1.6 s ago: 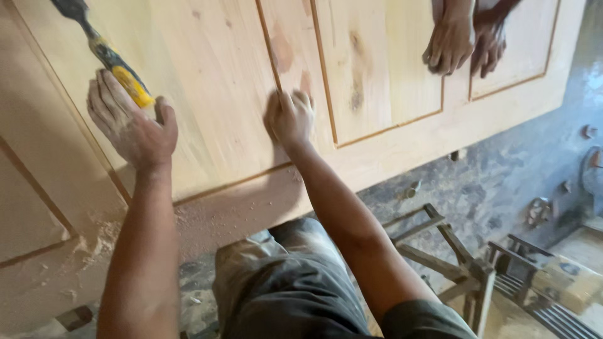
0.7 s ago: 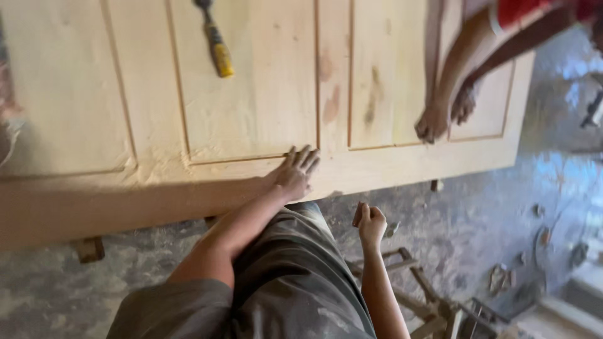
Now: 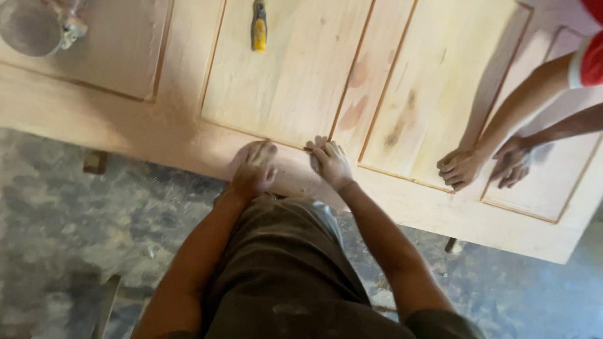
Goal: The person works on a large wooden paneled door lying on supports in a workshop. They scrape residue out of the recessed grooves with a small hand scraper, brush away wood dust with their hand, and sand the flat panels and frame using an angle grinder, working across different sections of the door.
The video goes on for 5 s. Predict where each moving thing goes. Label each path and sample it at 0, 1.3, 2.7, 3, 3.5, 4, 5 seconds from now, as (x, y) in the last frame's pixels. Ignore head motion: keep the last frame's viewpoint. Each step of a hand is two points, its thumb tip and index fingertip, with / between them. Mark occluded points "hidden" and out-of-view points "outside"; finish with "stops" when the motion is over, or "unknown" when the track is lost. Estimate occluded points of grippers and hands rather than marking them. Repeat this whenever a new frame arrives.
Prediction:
small dark hand scraper: (310, 149) (259, 137) (291, 145) (217, 127) (272, 142) (279, 144) (294, 148)
left hand: (277, 169)/(276, 144) (130, 124)/(91, 136) (136, 130)/(106, 148) (140, 132)/(106, 148) (141, 135)/(123, 153) (138, 137)/(117, 155) (147, 136)/(128, 145)
right hand: (314, 153)/(313, 150) (263, 141)/(266, 143) (290, 142)/(291, 145) (224, 131)/(222, 130) (274, 142)/(275, 145) (240, 134)/(234, 135) (291, 145)/(295, 150)

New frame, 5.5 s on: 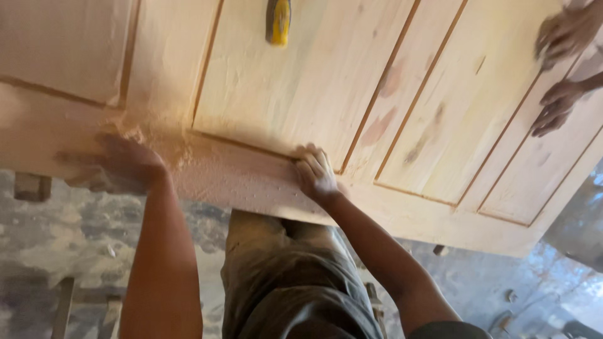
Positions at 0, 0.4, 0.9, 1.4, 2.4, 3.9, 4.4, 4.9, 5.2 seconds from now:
small dark hand scraper: (296, 159) (221, 139) (282, 153) (276, 152) outside outside outside outside outside
left hand: (114, 132)/(93, 138) (110, 134)/(100, 154) (97, 132)/(94, 161) (122, 120)/(77, 123) outside outside outside outside outside
right hand: (295, 161)/(297, 165) (229, 151)/(226, 146) (276, 157)/(281, 155) (278, 151)/(281, 143) outside outside outside outside outside

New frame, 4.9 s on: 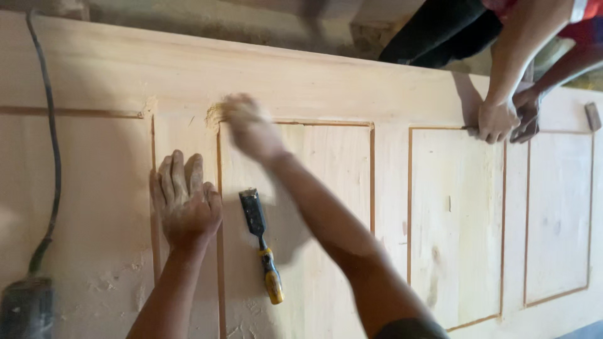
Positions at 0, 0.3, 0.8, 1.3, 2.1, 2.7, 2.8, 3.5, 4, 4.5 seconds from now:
small dark hand scraper: (269, 121) (300, 122) (348, 126) (328, 123) (323, 125) (336, 127) (356, 127) (337, 127) (359, 129) (315, 124)
left hand: (207, 185)/(195, 156) (205, 186)/(192, 160) (203, 193)/(191, 163) (196, 190)/(181, 160) (322, 128)/(318, 129) (332, 126)/(329, 131) (345, 124)/(340, 131) (328, 129)/(324, 134) (340, 129)/(345, 128) (320, 126)/(323, 126)
right hand: (247, 113)/(243, 105) (296, 114)/(285, 109) (340, 117)/(338, 121) (333, 139)/(337, 118) (373, 175)/(392, 161) stops

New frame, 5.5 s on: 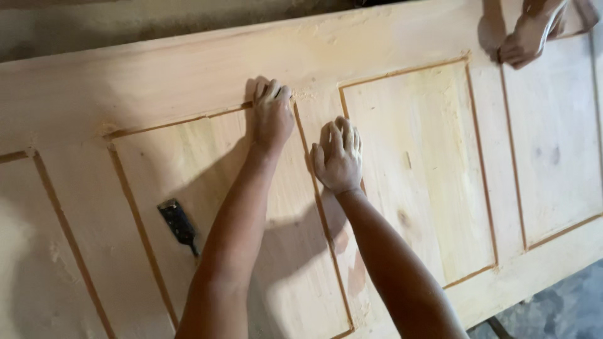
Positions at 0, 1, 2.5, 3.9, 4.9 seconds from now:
small dark hand scraper: (288, 96) (258, 104) (258, 102) (269, 100) (275, 96)
left hand: (264, 101)/(273, 101) (262, 105)/(266, 104) (253, 103)/(258, 102) (262, 103)/(265, 103) (265, 93)/(271, 94)

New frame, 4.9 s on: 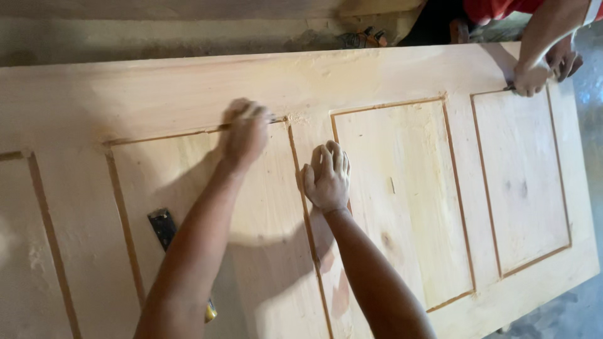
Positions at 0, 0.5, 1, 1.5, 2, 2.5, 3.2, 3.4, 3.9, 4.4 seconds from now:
small dark hand scraper: (271, 119) (245, 125) (248, 123) (252, 124) (283, 120) (284, 119) (270, 120) (265, 120) (266, 118) (151, 137)
left hand: (262, 115)/(268, 117) (246, 126)/(247, 125) (242, 126)/(243, 119) (250, 123)/(254, 125) (264, 120)/(271, 124) (268, 119)/(273, 123) (259, 121)/(262, 124) (256, 118)/(263, 117) (253, 118)/(262, 115) (150, 139)/(149, 137)

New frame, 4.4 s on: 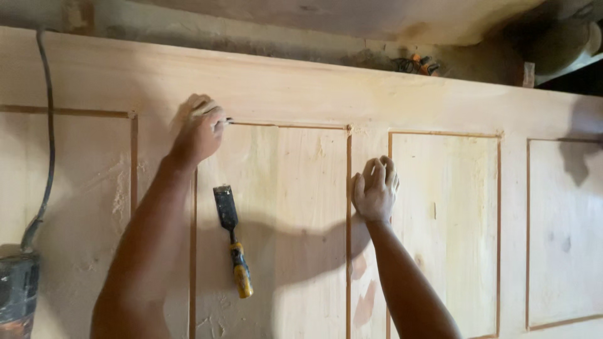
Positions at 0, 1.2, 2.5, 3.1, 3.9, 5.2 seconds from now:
small dark hand scraper: (226, 121) (270, 157) (247, 121) (216, 121) (257, 111) (223, 120)
left hand: (225, 123)/(225, 121) (264, 156)/(258, 160) (185, 130)/(151, 106) stops
right hand: (360, 175)/(377, 159) (331, 178)/(342, 153) (244, 122)/(246, 119) (222, 117)/(230, 119) (266, 105)/(267, 109) (213, 115)/(218, 112)

